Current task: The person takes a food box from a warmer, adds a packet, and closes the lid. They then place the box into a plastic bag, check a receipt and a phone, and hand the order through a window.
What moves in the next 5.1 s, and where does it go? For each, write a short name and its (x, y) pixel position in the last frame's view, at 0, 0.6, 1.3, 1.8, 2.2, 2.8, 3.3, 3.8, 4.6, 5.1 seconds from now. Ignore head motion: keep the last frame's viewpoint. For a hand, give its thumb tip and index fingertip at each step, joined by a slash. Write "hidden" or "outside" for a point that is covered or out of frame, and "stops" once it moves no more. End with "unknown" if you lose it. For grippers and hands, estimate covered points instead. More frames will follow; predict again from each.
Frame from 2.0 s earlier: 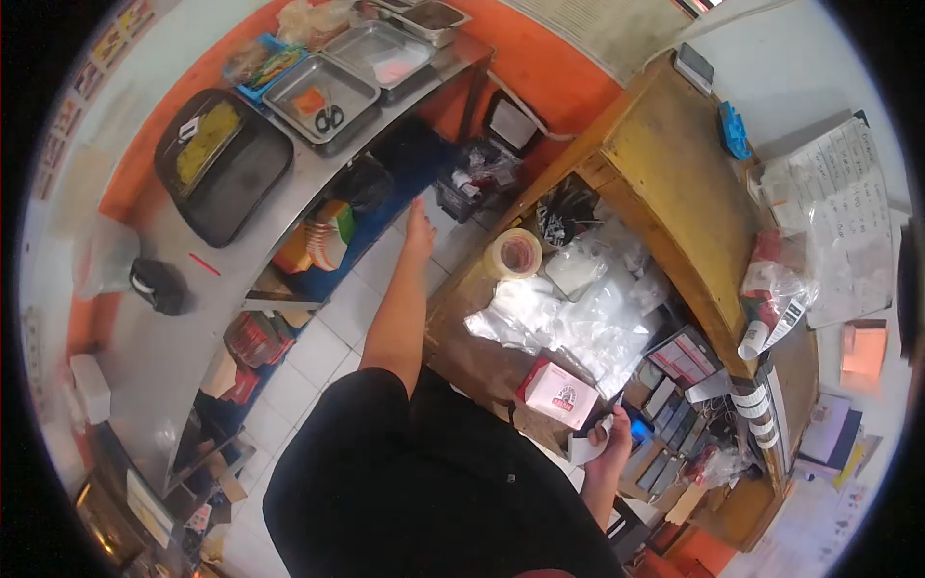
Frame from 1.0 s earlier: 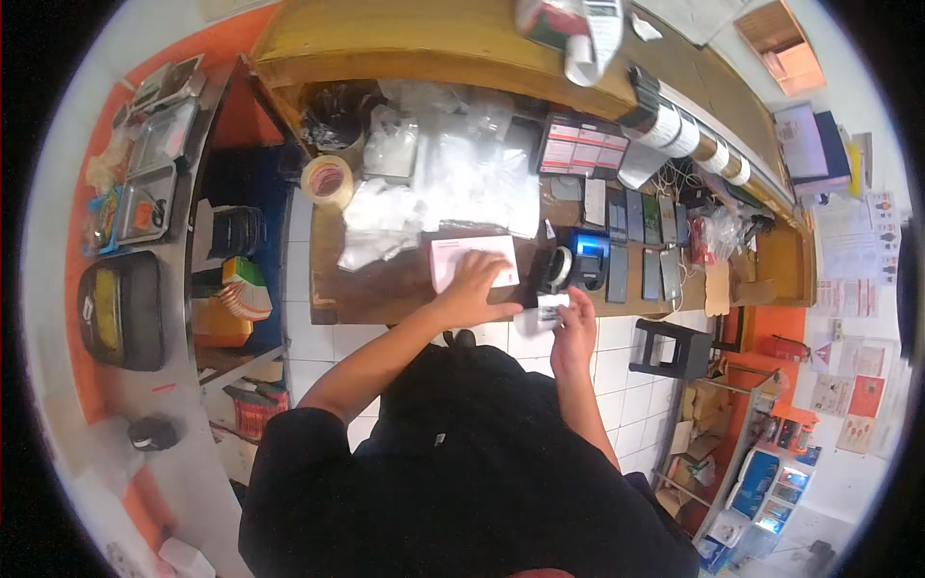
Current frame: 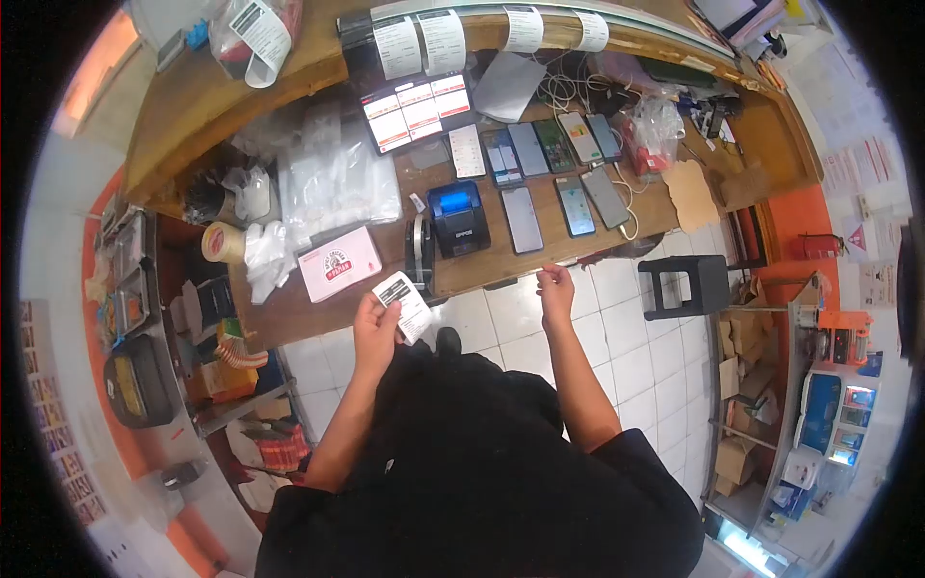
white printed order receipt: (403, 305) (343, 247) (429, 253) (456, 243) (457, 253) (457, 257) (463, 259) (464, 260) (463, 263) (486, 241)
left hand: (394, 303)/(392, 296) (336, 249)/(332, 242) (424, 256)/(417, 255) (454, 247)/(447, 246) (455, 257)/(448, 256) (457, 262)/(451, 261) (461, 264)/(456, 261) (463, 265)/(458, 262) (461, 268)/(455, 265) (469, 238)/(463, 228)
right hand: (539, 273)/(542, 267) (532, 215)/(537, 204) (537, 214)/(531, 183) (530, 219)/(522, 188) (519, 220)/(512, 186) (531, 219)/(521, 196) (538, 224)/(528, 196) (541, 238)/(529, 194) (542, 239)/(530, 194) (526, 246)/(512, 235)

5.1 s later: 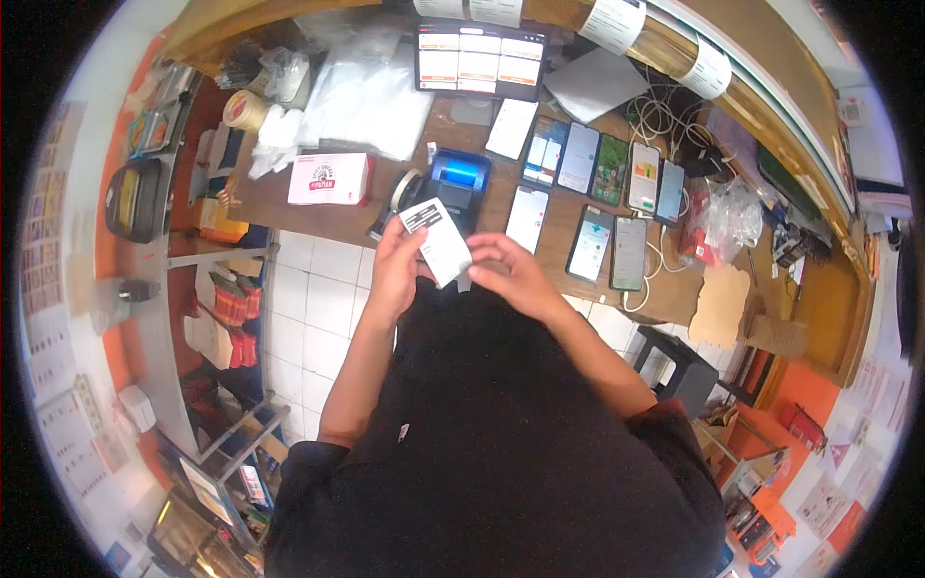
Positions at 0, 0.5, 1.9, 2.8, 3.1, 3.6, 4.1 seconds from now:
white printed order receipt: (438, 241) (437, 251) (388, 260) (409, 253) (383, 255) (403, 252) (381, 262)
left hand: (421, 229)/(426, 214) (400, 218)/(425, 196) (375, 247)/(376, 242) (401, 245)/(403, 241) (374, 248)/(375, 244) (394, 244)/(396, 238) (372, 255)/(374, 250)
right hand: (475, 270)/(472, 248) (469, 283)/(467, 272) (511, 161)/(515, 130) (521, 110)/(516, 91) (529, 108)/(521, 89) (522, 139)/(515, 122) (475, 105)/(470, 87)

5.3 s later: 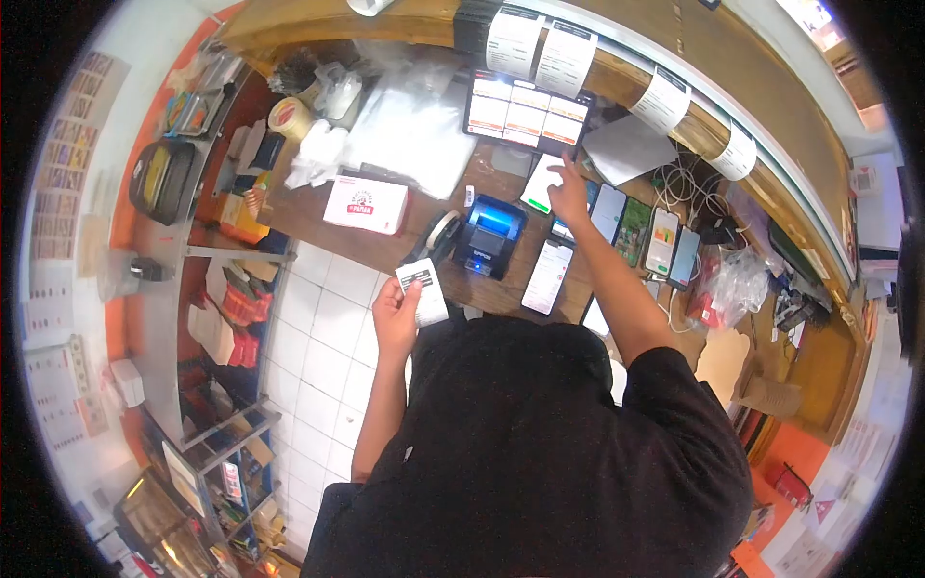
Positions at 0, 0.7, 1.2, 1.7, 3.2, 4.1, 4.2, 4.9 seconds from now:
white printed order receipt: (423, 290) (425, 291) (425, 290) (428, 287) (421, 288) (408, 305) (409, 305) (402, 307)
white printed order receipt: hidden hidden hidden hidden (492, 230) (492, 221) (495, 218) (497, 212)
left hand: (416, 283)/(418, 280) (419, 282)/(420, 278) (416, 283)/(419, 278) (420, 279)/(423, 275) (414, 280)/(416, 277) (400, 297)/(403, 294) stops
right hand: (554, 187)/(550, 171) (561, 186)/(556, 173) (576, 151)/(572, 135) (574, 170)/(567, 157) (516, 231)/(516, 213) (501, 231)/(509, 228) (504, 225)/(510, 221) (507, 208)/(514, 203)

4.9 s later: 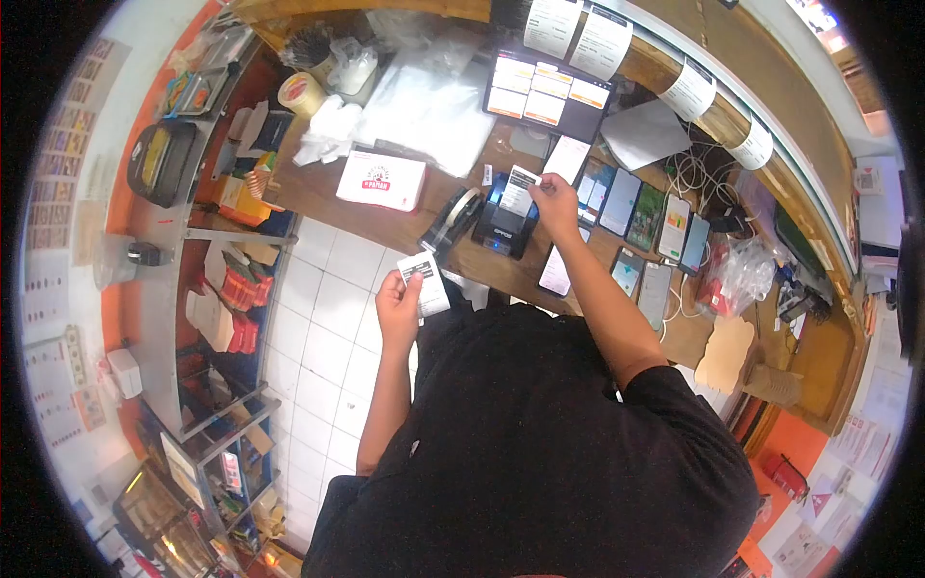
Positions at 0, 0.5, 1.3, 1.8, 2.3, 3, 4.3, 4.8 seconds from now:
white printed order receipt: (425, 283) (423, 280) (423, 263) (396, 234) (365, 200) (352, 192) (335, 185) (270, 217)
white printed order receipt: (519, 191) (521, 186) (523, 183) (525, 188) (523, 207) (442, 248) (471, 176) (471, 176)
left hand: (417, 275)/(420, 272) (416, 272)/(419, 268) (414, 265)/(421, 258) (387, 223)/(395, 217) (361, 186)/(370, 180) (347, 178)/(356, 173) (322, 174)/(334, 173) (245, 207)/(258, 201)
right hand: (530, 187)/(536, 182) (536, 178)/(542, 173) (540, 173)/(546, 168) (542, 181)/(549, 176) (524, 215)/(531, 215) (404, 264)/(407, 263) (379, 159)/(389, 146) (291, 247)/(297, 233)

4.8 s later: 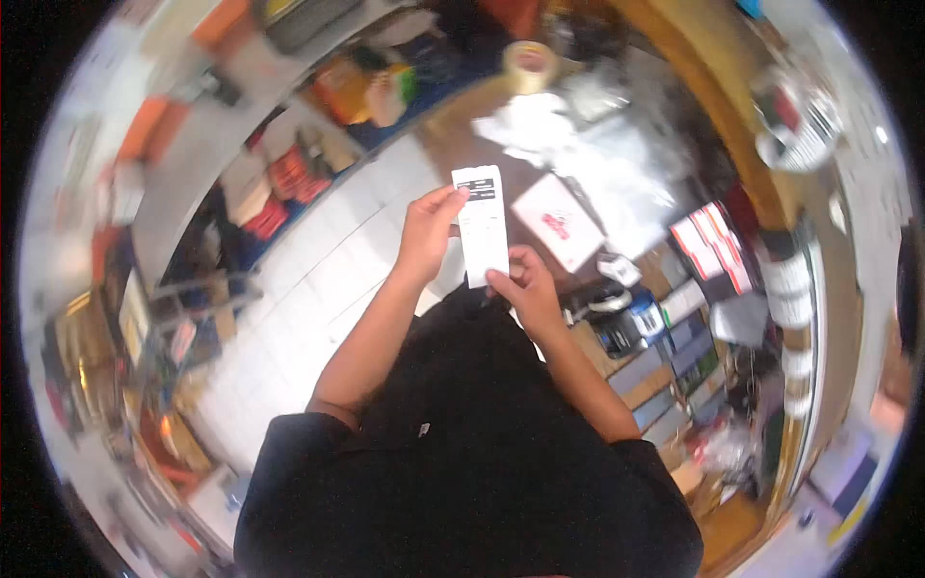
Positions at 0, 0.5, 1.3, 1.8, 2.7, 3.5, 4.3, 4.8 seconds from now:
white printed order receipt: (481, 224) (234, 375) (161, 416) (108, 415) (72, 403) (71, 407) hidden hidden
left hand: (462, 192)/(474, 191) (211, 373)/(216, 357) (155, 421)/(155, 414) (108, 420)/(105, 420) (70, 408)/(67, 405) (73, 410)/(69, 411) (107, 484)/(110, 483) (100, 459)/(99, 456)
right hand: (488, 275)/(496, 258) (260, 396)/(260, 381) (172, 418)/(171, 413) (136, 391)/(136, 388) (127, 387)/(128, 384) (139, 400)/(141, 396) (194, 436)/(196, 431) (254, 436)/(260, 430)

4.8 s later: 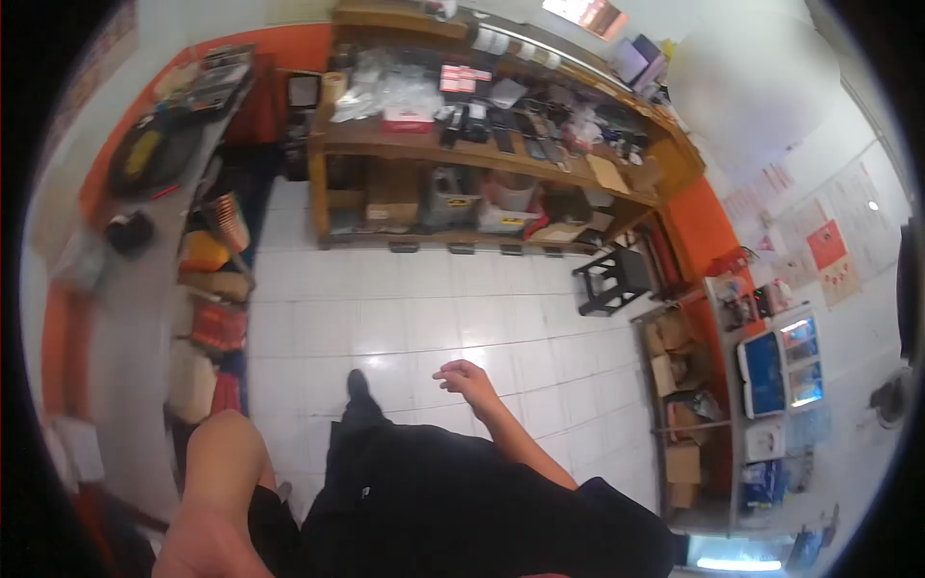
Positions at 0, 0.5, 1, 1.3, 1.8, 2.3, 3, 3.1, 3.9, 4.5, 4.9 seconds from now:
clear plastic bag: hidden hidden (410, 83) (408, 82) (441, 53) (467, 77) (473, 84) (472, 83) (453, 86) (437, 70) (428, 78)
left hand: outside (410, 65)/(413, 65) (402, 93)/(400, 93) (401, 92)/(400, 93) (441, 57)/(439, 59) (441, 83)/(442, 79) (439, 89)/(442, 94) (436, 88)/(439, 93) (418, 81)/(419, 82) (431, 82)/(429, 79) (405, 88)/(407, 88)
right hand: (445, 373)/(441, 369) (501, 239)/(499, 241) (528, 159)/(528, 161) (526, 134)/(525, 137) (472, 75)/(466, 80) (472, 68)/(465, 73) (495, 79)/(491, 84) (495, 80)/(491, 84) (481, 93)/(482, 98) (431, 76)/(432, 79) (440, 78)/(444, 79)

